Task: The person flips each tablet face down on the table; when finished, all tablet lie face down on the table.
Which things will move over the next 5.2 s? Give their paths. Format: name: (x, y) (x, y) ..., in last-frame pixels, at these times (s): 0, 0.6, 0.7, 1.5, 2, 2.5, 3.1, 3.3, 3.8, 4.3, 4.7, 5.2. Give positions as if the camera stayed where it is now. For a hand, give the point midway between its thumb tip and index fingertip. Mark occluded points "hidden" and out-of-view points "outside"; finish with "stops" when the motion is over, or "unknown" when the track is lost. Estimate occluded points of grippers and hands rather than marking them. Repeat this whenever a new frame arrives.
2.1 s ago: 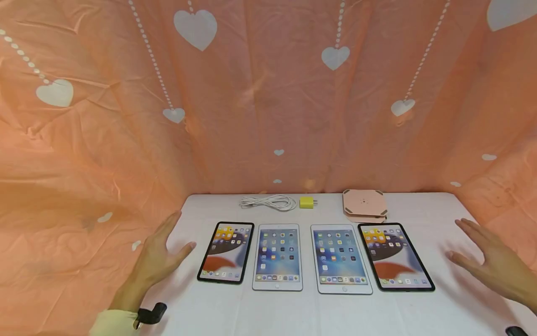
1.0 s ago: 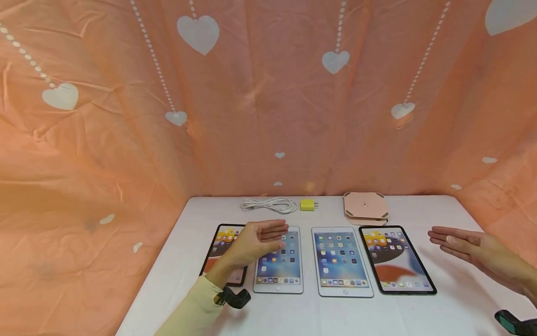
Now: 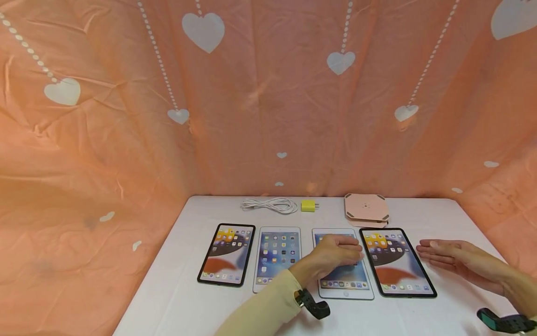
large black-bezel tablet with grey back: (397, 261) (397, 261) (397, 261) (421, 265) (418, 260) (403, 256) (383, 253) (380, 255) (380, 258) (390, 262) (399, 264) (408, 267)
left hand: (359, 251) (367, 247) (366, 247) (385, 255) (400, 233) (397, 216) (372, 215) (365, 217) (357, 222) (362, 229) (370, 234) (379, 238)
right hand: (423, 246) (420, 247) (420, 247) (436, 240) (435, 226) (411, 218) (395, 226) (398, 233) (400, 237) (407, 239) (413, 241) (420, 244)

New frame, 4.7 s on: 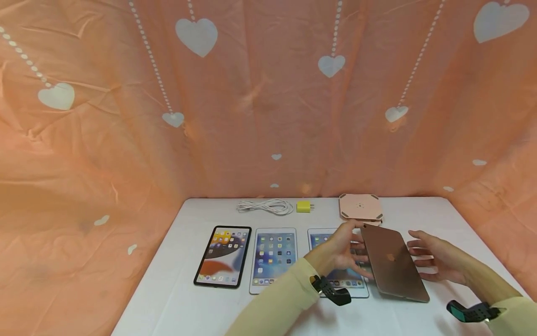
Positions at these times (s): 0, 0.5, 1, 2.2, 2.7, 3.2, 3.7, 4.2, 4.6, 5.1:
large black-bezel tablet with grey back: (393, 261) (401, 264) stops
white tablet with gold back: (336, 262) (336, 262) (336, 262) (336, 262) (336, 262) (336, 262) (339, 262) (352, 259) (361, 259) (356, 256)
left hand: (364, 232) (373, 237) (374, 240) (319, 232) (301, 236) (305, 240) (312, 240) (321, 241) (331, 235) (344, 220)
right hand: (406, 239) (413, 241) (418, 242) (393, 231) (368, 233) (359, 235) (358, 235) (365, 230) (372, 227) (364, 222)

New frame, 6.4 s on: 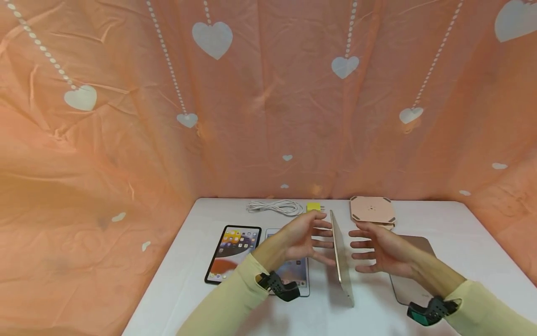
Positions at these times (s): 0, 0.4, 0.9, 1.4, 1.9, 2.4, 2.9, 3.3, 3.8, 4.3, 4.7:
white tablet with gold back: (341, 256) (337, 258) (338, 261) (342, 264) (350, 267) stops
left hand: (328, 221) (318, 223) (311, 232) (313, 240) (322, 244) (325, 244) (315, 244) (292, 241) (263, 242) (249, 239) (254, 240)
right hand: (351, 228) (356, 237) (357, 241) (364, 241) (371, 241) (375, 241) (375, 238) (359, 238) (335, 239) (320, 241) (311, 244)

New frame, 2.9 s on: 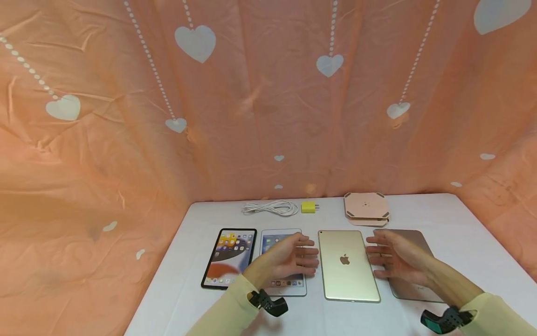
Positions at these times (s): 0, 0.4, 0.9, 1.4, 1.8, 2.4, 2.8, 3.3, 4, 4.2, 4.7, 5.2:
white tablet with gold back: (281, 261) (281, 261) (281, 261) (281, 261) (281, 261) (281, 261) (281, 262) (288, 261) (311, 261) (315, 262) (303, 259) (286, 259)
left hand: (309, 243) (286, 241) (258, 244) (243, 241) (249, 242) (254, 240) (260, 241) (269, 246) (286, 249) (292, 241) (294, 225) (274, 226)
right hand: (368, 234) (353, 235) (329, 237) (315, 240) (306, 243) (301, 244) (301, 242) (305, 243) (323, 237) (325, 235) (307, 231) (283, 235)

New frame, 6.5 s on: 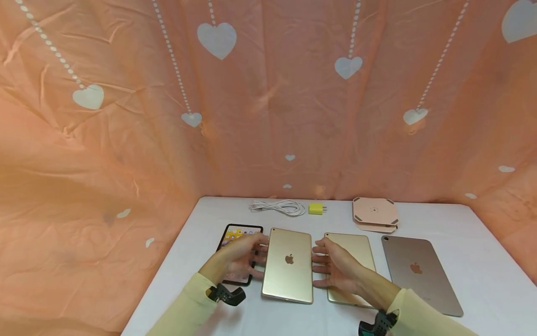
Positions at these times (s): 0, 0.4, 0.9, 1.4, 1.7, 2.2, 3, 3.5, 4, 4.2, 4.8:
small black-bezel tablet with grey back: (236, 254) (236, 254) (236, 254) (236, 254) (236, 254) (236, 254) (237, 256) (248, 253) (254, 253) (253, 252) (240, 249)
left hand: (268, 244) (273, 245) (266, 240) (234, 235) (215, 233) (209, 233) (223, 238) (238, 242) (260, 226) (259, 225) (242, 221)
right hand: (310, 246) (313, 244) (312, 242) (294, 235) (278, 233) (261, 236) (256, 236) (262, 230) (264, 228) (260, 226) (244, 223)

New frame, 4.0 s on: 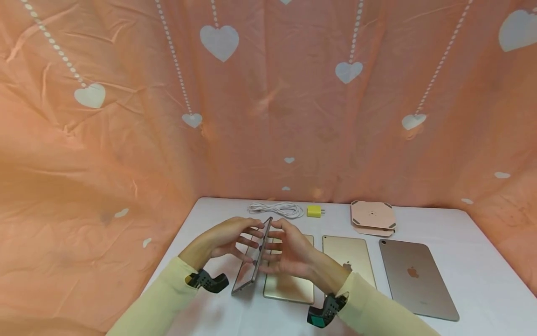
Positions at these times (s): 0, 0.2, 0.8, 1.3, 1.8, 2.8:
small black-bezel tablet with grey back: (253, 255) (252, 254) (239, 250) (229, 251) (228, 254) (236, 260)
left hand: (259, 228) (258, 226) (241, 222) (222, 222) (212, 230) (219, 247)
right hand: (263, 230) (259, 228) (243, 224) (244, 232) (248, 243) (255, 243)

